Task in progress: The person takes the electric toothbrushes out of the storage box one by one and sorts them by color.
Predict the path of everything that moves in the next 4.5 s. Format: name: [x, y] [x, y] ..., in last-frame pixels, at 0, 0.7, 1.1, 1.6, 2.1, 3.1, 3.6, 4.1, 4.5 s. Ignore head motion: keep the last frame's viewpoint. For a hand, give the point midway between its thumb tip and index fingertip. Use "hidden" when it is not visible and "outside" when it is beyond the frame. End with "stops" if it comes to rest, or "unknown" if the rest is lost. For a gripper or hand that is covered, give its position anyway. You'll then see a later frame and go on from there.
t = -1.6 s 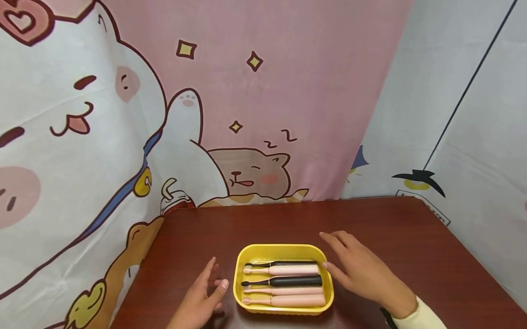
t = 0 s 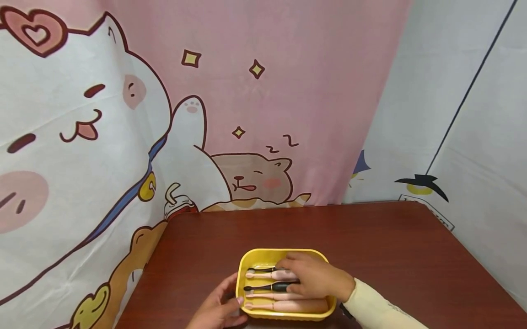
black electric toothbrush: [285, 287] [284, 287] [285, 288] [285, 289] [288, 291] [288, 284] [282, 278] [268, 259] [259, 242]
right hand: [288, 280] [290, 285] [288, 289] [285, 291] [289, 292] [289, 283] [282, 274] [265, 253] [258, 235]

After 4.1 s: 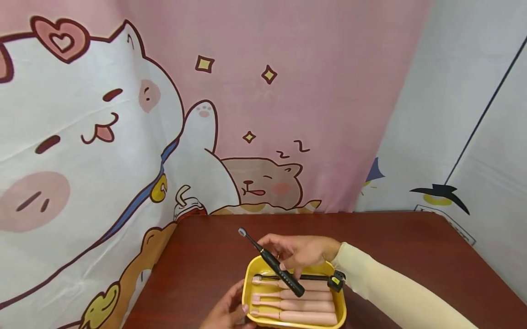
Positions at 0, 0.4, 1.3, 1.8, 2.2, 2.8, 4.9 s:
black electric toothbrush: [275, 265] [267, 248] [248, 216] [248, 209] [248, 207] [245, 207] [242, 211]
right hand: [273, 260] [265, 241] [253, 209] [253, 205] [252, 204] [251, 204] [246, 208]

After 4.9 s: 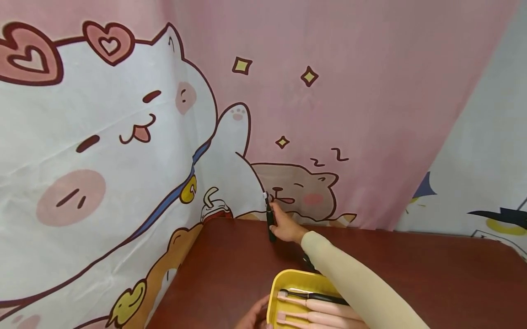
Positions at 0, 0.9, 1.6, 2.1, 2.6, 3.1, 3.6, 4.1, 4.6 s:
right hand: [274, 216] [273, 219] [286, 212] [296, 227] [296, 265] [298, 310] outside outside outside

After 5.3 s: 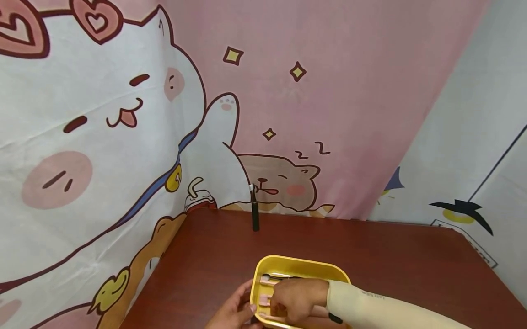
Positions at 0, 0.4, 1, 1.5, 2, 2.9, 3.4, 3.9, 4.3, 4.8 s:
pink electric toothbrush: [300, 322] [300, 323] [301, 320] [302, 319] [301, 319] [301, 316] [302, 309] [300, 298] [297, 281] [288, 260]
right hand: [287, 323] [291, 321] [289, 319] [296, 321] [290, 321] [301, 319] [303, 308] [302, 298] [296, 279] [288, 256]

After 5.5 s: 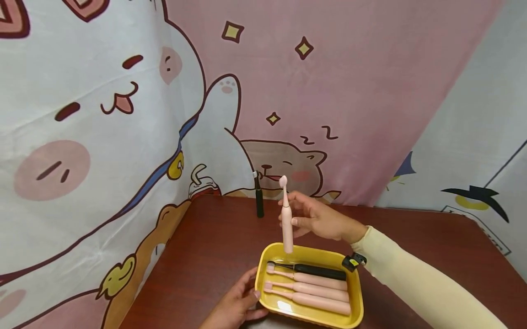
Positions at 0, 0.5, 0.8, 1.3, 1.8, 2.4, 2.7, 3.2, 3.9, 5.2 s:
pink electric toothbrush: [287, 218] [285, 205] [288, 199] [308, 190] [325, 188] [338, 189] [341, 191] stops
right hand: [289, 214] [289, 202] [293, 195] [313, 187] [331, 185] [344, 187] [347, 188] [349, 190] [349, 191] [355, 192]

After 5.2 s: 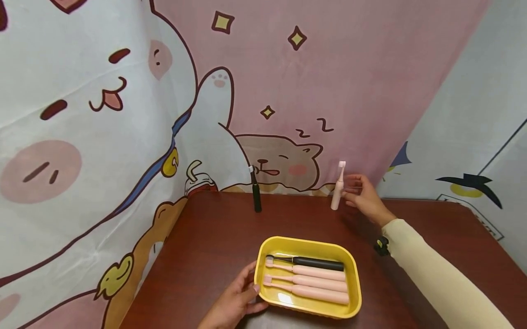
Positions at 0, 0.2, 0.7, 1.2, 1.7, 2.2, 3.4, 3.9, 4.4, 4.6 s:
right hand: [351, 185] [356, 186] [356, 194] [325, 220] [303, 251] [297, 268] [299, 293] [298, 295] [297, 302] [303, 301]

